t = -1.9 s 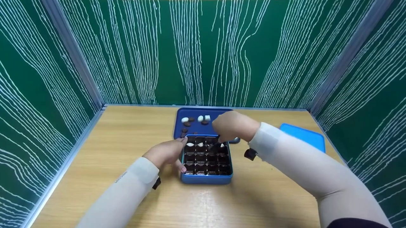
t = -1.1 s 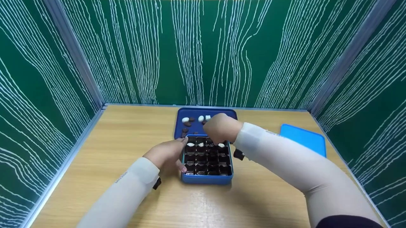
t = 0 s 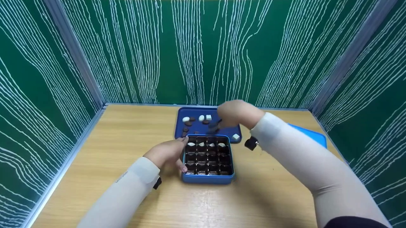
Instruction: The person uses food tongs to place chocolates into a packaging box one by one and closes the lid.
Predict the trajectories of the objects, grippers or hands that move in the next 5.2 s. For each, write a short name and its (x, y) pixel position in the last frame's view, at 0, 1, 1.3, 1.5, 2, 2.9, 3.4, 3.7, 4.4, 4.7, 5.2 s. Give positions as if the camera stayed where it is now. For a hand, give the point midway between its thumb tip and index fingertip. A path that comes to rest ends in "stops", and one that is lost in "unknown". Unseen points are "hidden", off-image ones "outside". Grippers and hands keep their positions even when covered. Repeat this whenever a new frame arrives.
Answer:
food tongs: (216, 127) (212, 120) (220, 125) (224, 125) (223, 126) (224, 127) (223, 123) (216, 128) (206, 144) (205, 145) (203, 147)
brown chocolate: (206, 122) (207, 122) (215, 128) (219, 131) (219, 131) (220, 132) (217, 125) (210, 132) (202, 149) (202, 151) (202, 153)
right hand: (229, 126) (227, 119) (233, 121) (236, 122) (237, 121) (239, 124) (237, 120) (233, 127) (220, 139) (217, 140) (216, 142)

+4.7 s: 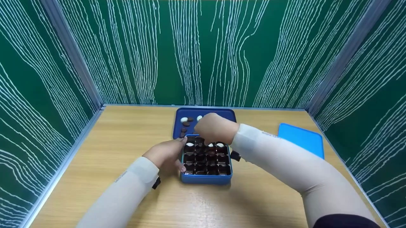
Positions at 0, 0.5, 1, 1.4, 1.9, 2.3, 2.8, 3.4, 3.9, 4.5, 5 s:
food tongs: (202, 145) (201, 147) (201, 147) (201, 146) (204, 141) (204, 120) (195, 116) (193, 120) (217, 126) stops
brown chocolate: (190, 119) (190, 119) (190, 119) (190, 119) (190, 119) (190, 119) (190, 119) (191, 120) (214, 129) (216, 130) (217, 130)
right hand: (215, 140) (214, 142) (213, 141) (214, 138) (216, 136) (217, 120) (210, 118) (211, 121) (229, 121) stops

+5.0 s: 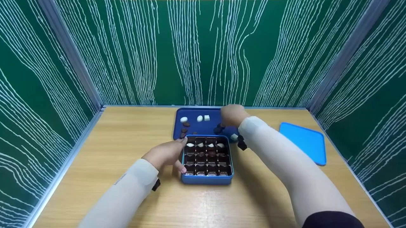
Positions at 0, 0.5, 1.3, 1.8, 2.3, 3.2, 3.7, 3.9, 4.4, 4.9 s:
food tongs: (219, 127) (213, 122) (191, 144) (190, 148) (200, 135) (238, 133) (238, 132) (237, 130) (231, 144) (225, 155)
brown chocolate: (217, 130) (208, 125) (190, 149) (190, 153) stops
white square chocolate: (234, 137) (234, 137) (234, 137) (234, 137) (234, 137) (234, 137) (234, 135) (233, 133) (226, 149) (222, 160)
left hand: (195, 151) (195, 151) (193, 139) unknown
right hand: (232, 122) (226, 121) (203, 139) (201, 143) (213, 130) (249, 130) (250, 129) (250, 126) (246, 142) (239, 150)

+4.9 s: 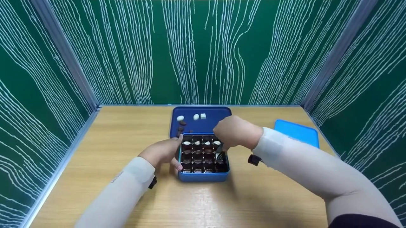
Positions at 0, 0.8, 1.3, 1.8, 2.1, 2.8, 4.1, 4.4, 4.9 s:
food tongs: (221, 152) (222, 151) (212, 115) (207, 115) (206, 116) (228, 128) (224, 126) (218, 132) (214, 150)
white square chocolate: (203, 116) (203, 116) (203, 116) (203, 116) (203, 116) (225, 130) (220, 129) (213, 135) (210, 154)
right hand: (235, 147) (233, 146) (227, 117) (220, 117) (219, 117) (241, 119) (237, 122) (232, 127) (229, 138)

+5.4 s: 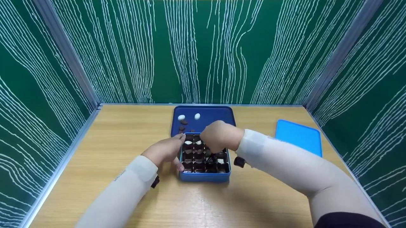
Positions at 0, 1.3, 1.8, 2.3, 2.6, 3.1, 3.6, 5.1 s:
food tongs: (211, 158) (200, 115) (200, 116) (218, 122) (219, 122) (218, 125) (216, 121) (201, 158)
white oval chocolate: (197, 117) (197, 117) (199, 116) (214, 124) (217, 127) (216, 127) (213, 124) (200, 161)
right hand: (223, 146) (212, 116) (212, 119) (229, 118) (232, 116) (232, 118) (227, 117) (212, 147)

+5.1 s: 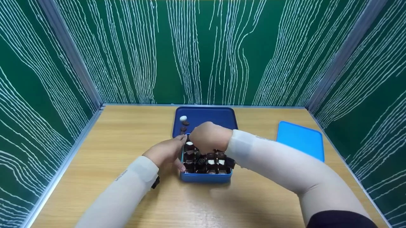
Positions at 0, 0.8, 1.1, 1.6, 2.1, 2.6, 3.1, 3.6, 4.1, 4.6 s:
food tongs: (202, 158) (203, 144) (195, 121) (190, 116) (187, 118) (189, 119) (186, 121) (184, 123) (199, 125) (216, 123)
white oval chocolate: (183, 118) (183, 118) (183, 118) (183, 118) (183, 118) (184, 119) (179, 122) (179, 123) (194, 127) (211, 125)
right hand: (213, 148) (214, 142) (212, 120) (204, 118) (199, 119) (203, 120) (201, 121) (199, 124) (211, 123) (229, 118)

